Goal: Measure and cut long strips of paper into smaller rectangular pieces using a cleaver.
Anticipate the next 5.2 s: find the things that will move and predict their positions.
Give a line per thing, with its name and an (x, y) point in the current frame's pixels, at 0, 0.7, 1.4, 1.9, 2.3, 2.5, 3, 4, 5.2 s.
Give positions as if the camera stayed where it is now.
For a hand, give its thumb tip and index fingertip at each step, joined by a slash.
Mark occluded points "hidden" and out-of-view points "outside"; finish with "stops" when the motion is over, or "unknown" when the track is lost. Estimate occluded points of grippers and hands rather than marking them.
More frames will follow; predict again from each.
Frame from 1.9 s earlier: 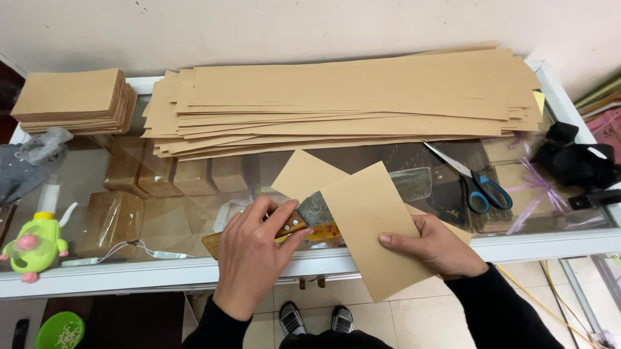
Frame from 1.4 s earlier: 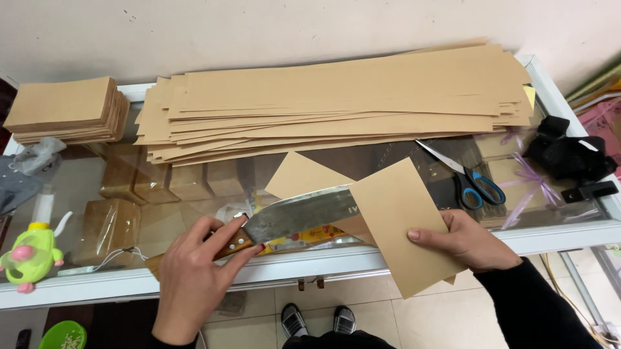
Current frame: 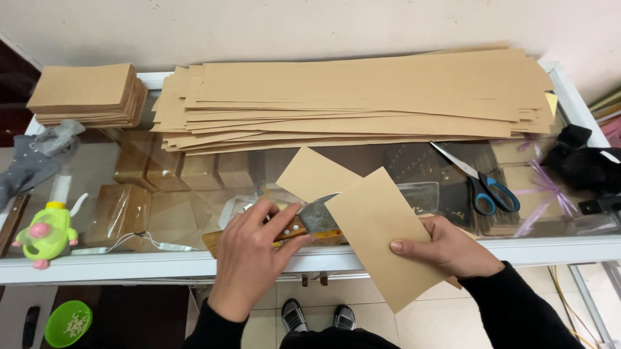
wooden-handled cleaver: (318, 215) (325, 215) (300, 218) (300, 215) (222, 182) (224, 183) (220, 186) stops
folded brown paper piece: (387, 238) (387, 243) (394, 248) (384, 253) (384, 232) (365, 217) (274, 203) (127, 198) (127, 198)
medium-length brown paper strip: (322, 179) (322, 179) (322, 179) (322, 179) (322, 179) (322, 179) (322, 179) (366, 204) (346, 189)
left hand: (308, 236)/(298, 207) (316, 234)/(308, 205) (289, 241)/(281, 209) (286, 237)/(276, 207) (217, 223)/(199, 194) (220, 220)/(205, 196) (233, 232)/(210, 191) (186, 220)/(176, 204) (274, 186)/(281, 184)
right hand: (396, 249)/(396, 250) (397, 252)/(392, 250) (404, 257)/(405, 258) (396, 262)/(397, 262) (390, 242)/(387, 244) (376, 223)/(369, 242) (292, 220)/(281, 233) (369, 231)/(398, 179) (417, 210)/(405, 206)

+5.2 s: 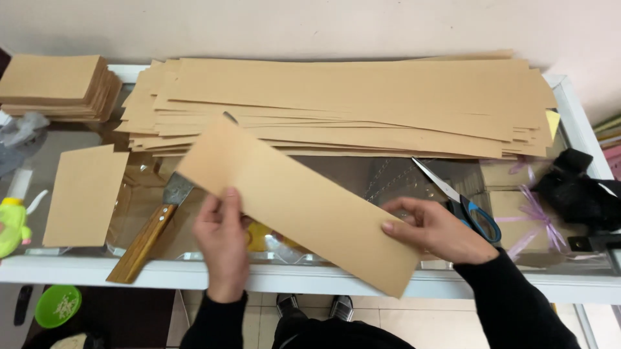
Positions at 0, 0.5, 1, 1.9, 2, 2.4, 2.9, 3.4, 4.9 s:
medium-length brown paper strip: (299, 206) (334, 207) (330, 213) (331, 211) (331, 212) (332, 211) (333, 214) (330, 211) (336, 210)
red lighter: (225, 227) (225, 227) (225, 227) (225, 227) (225, 227) (225, 227) (225, 227) (225, 227) (288, 153)
left hand: (233, 193)/(242, 190) (315, 228)/(330, 198) (345, 244)/(345, 215) (295, 218)/(297, 187) (295, 219)/(298, 188) (295, 219)/(298, 188) (299, 222)/(298, 193) (292, 223)/(293, 194) (292, 164)/(293, 150)
right hand: (387, 228)/(378, 221) (381, 214)/(385, 230) (376, 215)/(378, 226) (383, 218)/(383, 226) (383, 219)/(383, 226) (383, 218)/(383, 225) (384, 219)/(390, 228) (301, 222)/(299, 199) (289, 227)/(293, 203)

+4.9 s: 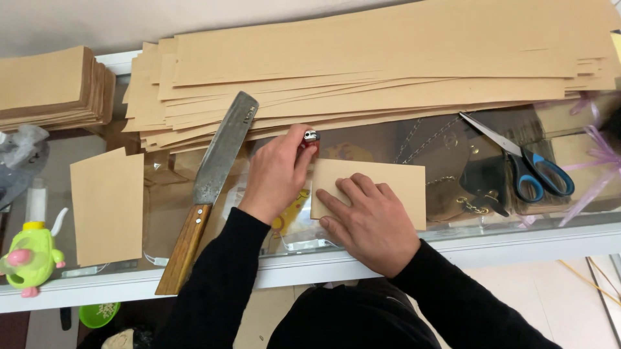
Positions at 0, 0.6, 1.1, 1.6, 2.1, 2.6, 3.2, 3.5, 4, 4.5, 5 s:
medium-length brown paper strip: (370, 194) (370, 194) (362, 191) (371, 205) (356, 238) (370, 254) (367, 211) (354, 211) (354, 202) (293, 200) (297, 204)
red lighter: (310, 139) (307, 193) (270, 223) (267, 231) stops
left hand: (313, 149)/(311, 133) (311, 203)/(311, 190) (274, 232)/(266, 193) (273, 224)/(258, 193) (312, 216)/(317, 215) (325, 225)/(322, 221) (343, 260)/(340, 249) (353, 236)/(333, 241) (270, 242)/(282, 246) outside (199, 338)/outside
right hand: (321, 219)/(319, 191) (326, 210)/(322, 190) (347, 206)/(351, 164) (383, 196)/(394, 178) (378, 246)/(373, 227) (386, 268)/(394, 267) (381, 233)/(391, 234) (368, 236)/(379, 237) (372, 225)/(372, 224) (316, 219)/(317, 215) (320, 224)/(322, 220)

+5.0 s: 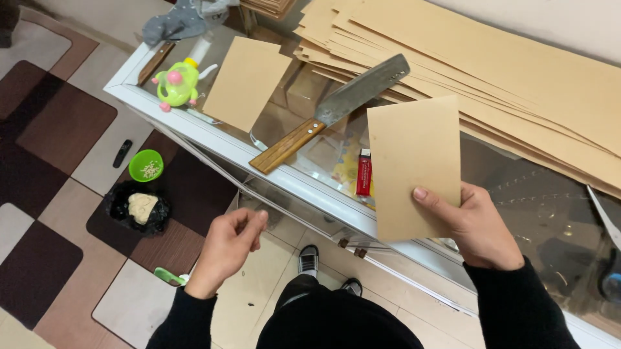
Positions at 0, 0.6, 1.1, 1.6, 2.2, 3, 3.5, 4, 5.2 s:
wooden-handled cleaver: (330, 113) (330, 113) (330, 113) (330, 113) (330, 113) (351, 127) (364, 157) (407, 173) (368, 165)
medium-length brown paper strip: (415, 168) (426, 179) (419, 164) (415, 177) (431, 206) (486, 227) (501, 229) (473, 221) (484, 233)
left hand: (264, 217)/(264, 237) (301, 228)/(302, 189) (231, 267)/(231, 227) (320, 203)/(327, 199) (416, 174)/(421, 170) (339, 150)/(327, 121) (342, 176)/(342, 145) (389, 192)/(386, 158) (348, 184)/(346, 151)
right hand: (422, 196)/(417, 196) (433, 207)/(427, 209) (425, 193)/(420, 192) (422, 206)/(417, 207) (428, 222)/(422, 221) (496, 229)/(477, 234) (512, 230)/(493, 232) (477, 228)/(469, 235) (486, 237)/(478, 244)

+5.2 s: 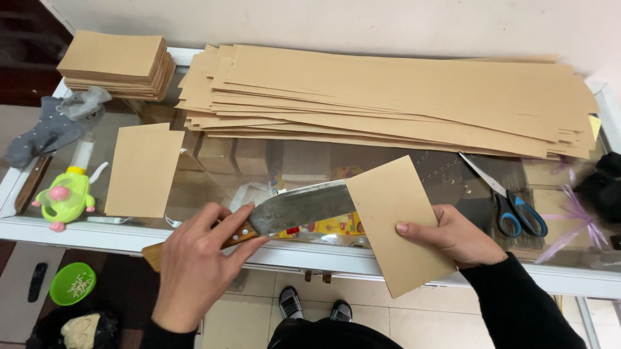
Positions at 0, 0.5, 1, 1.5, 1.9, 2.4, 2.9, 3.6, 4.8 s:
wooden-handled cleaver: (273, 215) (313, 206) (310, 213) (283, 211) (317, 216) (279, 215) (320, 211) (243, 187) (246, 193)
medium-length brown paper strip: (401, 225) (394, 229) (385, 233) (400, 235) (379, 241) (397, 249) (384, 256) (379, 221) (154, 168)
left hand: (262, 238)/(250, 209) (303, 226)/(293, 197) (300, 232)/(289, 203) (273, 234)/(262, 202) (316, 233)/(308, 198) (269, 236)/(258, 207) (310, 235)/(303, 200) (240, 214)/(222, 192) (142, 190)/(109, 158)
right hand: (402, 229)/(402, 235) (395, 234)/(396, 240) (388, 236)/(389, 244) (402, 240)/(403, 247) (383, 245)/(383, 250) (401, 253)/(403, 257) (388, 261)/(387, 262) (388, 224)/(382, 235) (304, 198)/(288, 205)

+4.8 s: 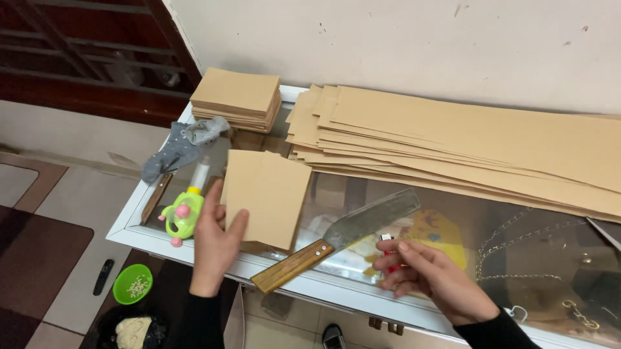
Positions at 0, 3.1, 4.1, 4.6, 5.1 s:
wooden-handled cleaver: (340, 236) (340, 236) (341, 227) (330, 223) (330, 223)
medium-length brown paper strip: (264, 199) (281, 195) stops
long brown paper strip: (495, 138) (495, 138) (497, 133) (499, 147) (420, 191)
left hand: (243, 217)/(218, 183) (423, 219)/(415, 198) (324, 256)/(320, 230) (372, 234)/(353, 203) (358, 205)/(354, 198)

